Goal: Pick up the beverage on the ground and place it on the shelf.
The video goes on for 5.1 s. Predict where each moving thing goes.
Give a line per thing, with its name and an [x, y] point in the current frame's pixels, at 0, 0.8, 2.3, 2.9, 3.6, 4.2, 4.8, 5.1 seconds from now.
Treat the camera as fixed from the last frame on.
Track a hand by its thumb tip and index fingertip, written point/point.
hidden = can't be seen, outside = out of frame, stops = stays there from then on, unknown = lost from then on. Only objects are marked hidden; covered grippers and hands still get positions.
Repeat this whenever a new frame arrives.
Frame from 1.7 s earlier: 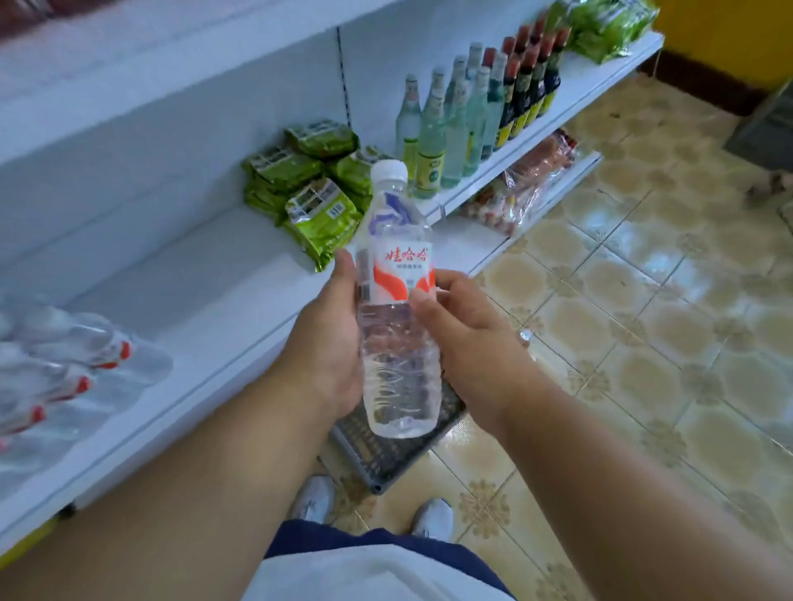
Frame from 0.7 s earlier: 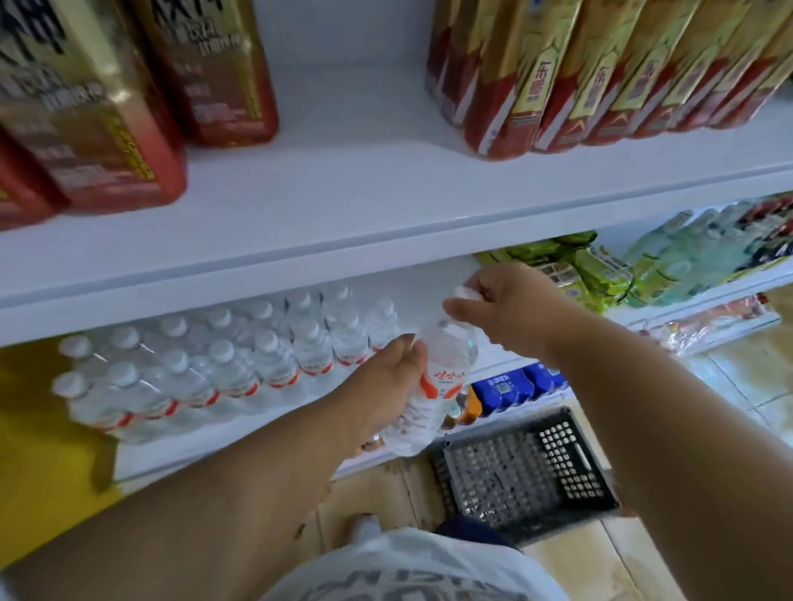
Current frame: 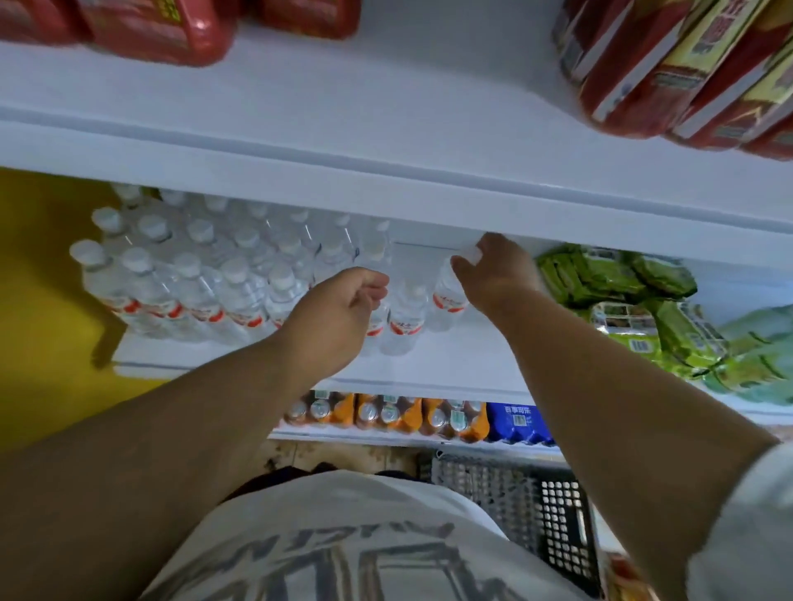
clear water bottle with red and white label: [451, 289] [401, 265] hidden hidden hidden hidden hidden hidden
left hand: [360, 296]/[392, 282] [368, 303]/[393, 286] [408, 286]/[440, 275] [587, 533]/[634, 568] outside outside [704, 596]/[724, 599] [656, 583]/[671, 582]
right hand: [455, 253]/[477, 253] [400, 238]/[419, 235] [447, 292]/[455, 290] [601, 557]/[618, 566] outside outside outside [650, 599]/[652, 592]

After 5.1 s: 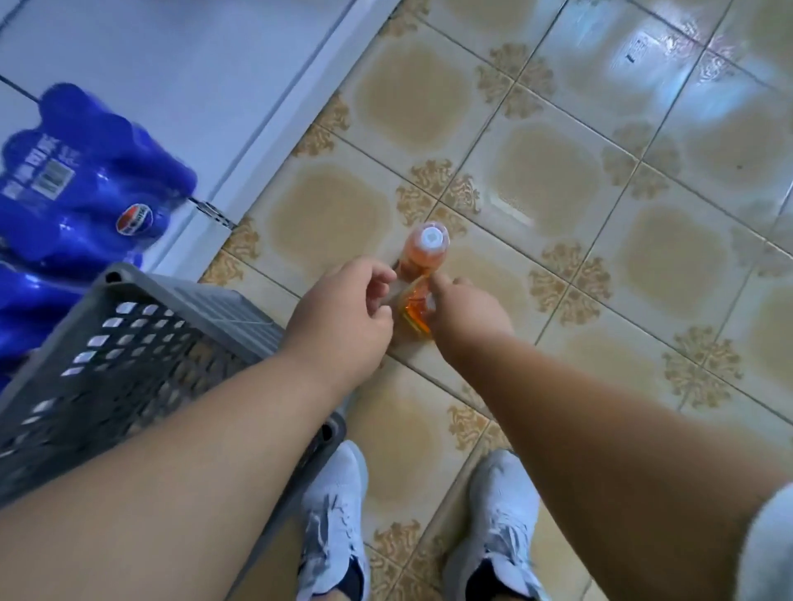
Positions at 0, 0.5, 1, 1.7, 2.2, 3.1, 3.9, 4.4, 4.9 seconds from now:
large gold and red drink bottle: [419, 310] outside hidden hidden hidden hidden hidden hidden hidden

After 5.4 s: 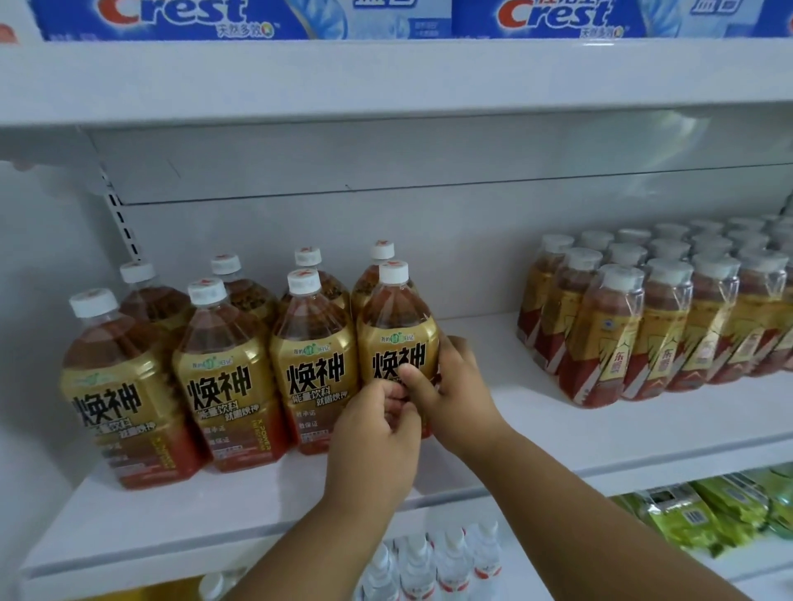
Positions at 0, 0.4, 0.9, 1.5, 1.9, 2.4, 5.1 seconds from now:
left hand: [409, 399]/[417, 401] [411, 397]/[416, 398] [547, 405]/[575, 392] unknown
right hand: [401, 366]/[415, 331] [398, 362]/[412, 336] [588, 403]/[585, 367] unknown

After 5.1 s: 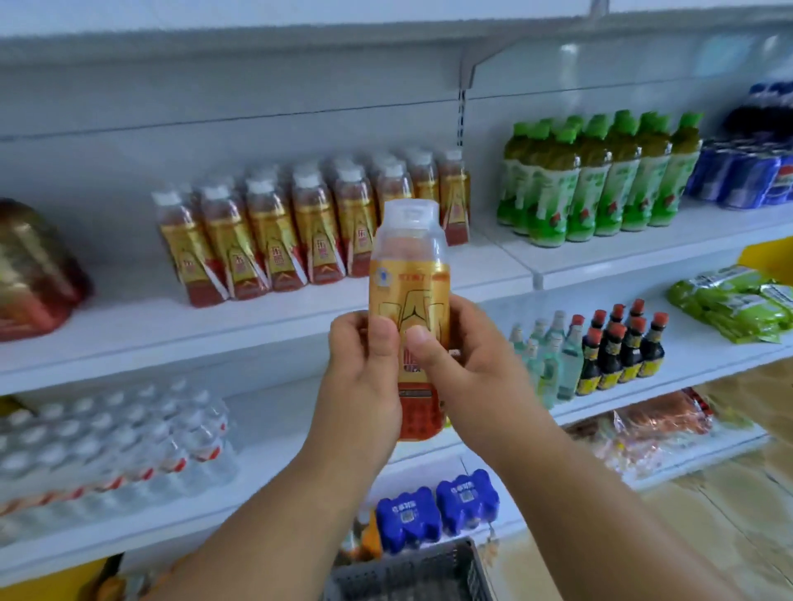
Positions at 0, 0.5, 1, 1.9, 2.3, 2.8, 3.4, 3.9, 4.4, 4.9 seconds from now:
small gold energy drink bottle: [410, 322] [417, 245] [446, 210] [426, 209] [437, 197] [437, 197] hidden hidden hidden hidden
right hand: [410, 326]/[408, 299] [411, 260]/[419, 234] [441, 224]/[447, 208] [426, 220]/[430, 203] [445, 209]/[449, 197] [448, 200]/[457, 187] outside unknown

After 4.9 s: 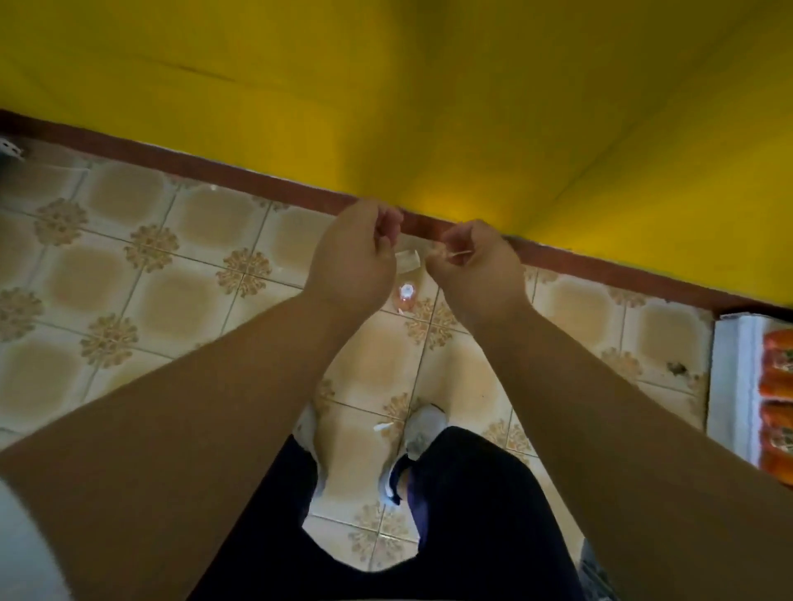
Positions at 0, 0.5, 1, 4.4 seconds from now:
small gold energy drink bottle: [406, 296] [404, 297] [379, 267] hidden
left hand: [376, 238]/[396, 224] [376, 282]/[384, 270] [383, 279]/[374, 263] unknown
right hand: [427, 255]/[441, 241] [390, 296]/[411, 275] [378, 239]/[386, 248] unknown

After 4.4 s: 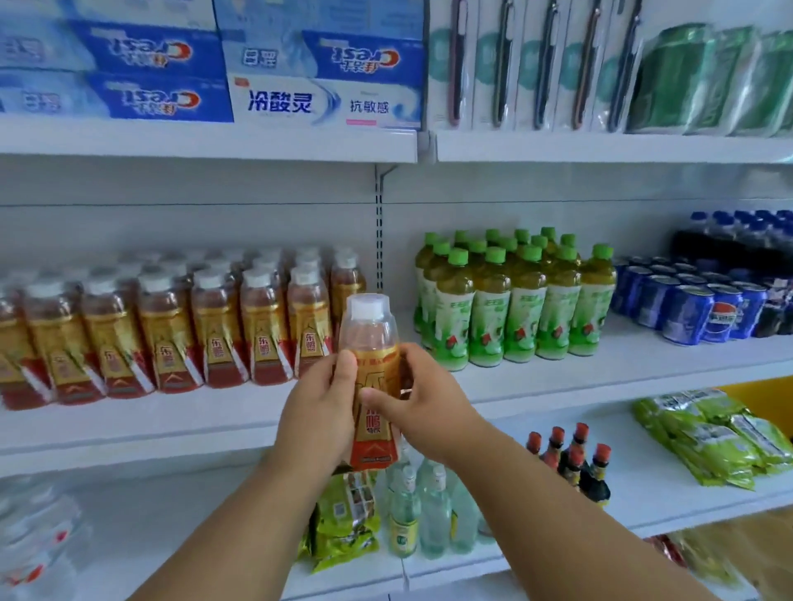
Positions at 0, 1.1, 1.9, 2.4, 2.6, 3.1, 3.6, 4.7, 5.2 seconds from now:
small gold energy drink bottle: [370, 382] [354, 307] [321, 371] hidden hidden hidden hidden hidden hidden
left hand: [355, 355]/[361, 355] [345, 343]/[353, 335] outside unknown
right hand: [357, 390]/[374, 357] [341, 328]/[356, 301] outside unknown

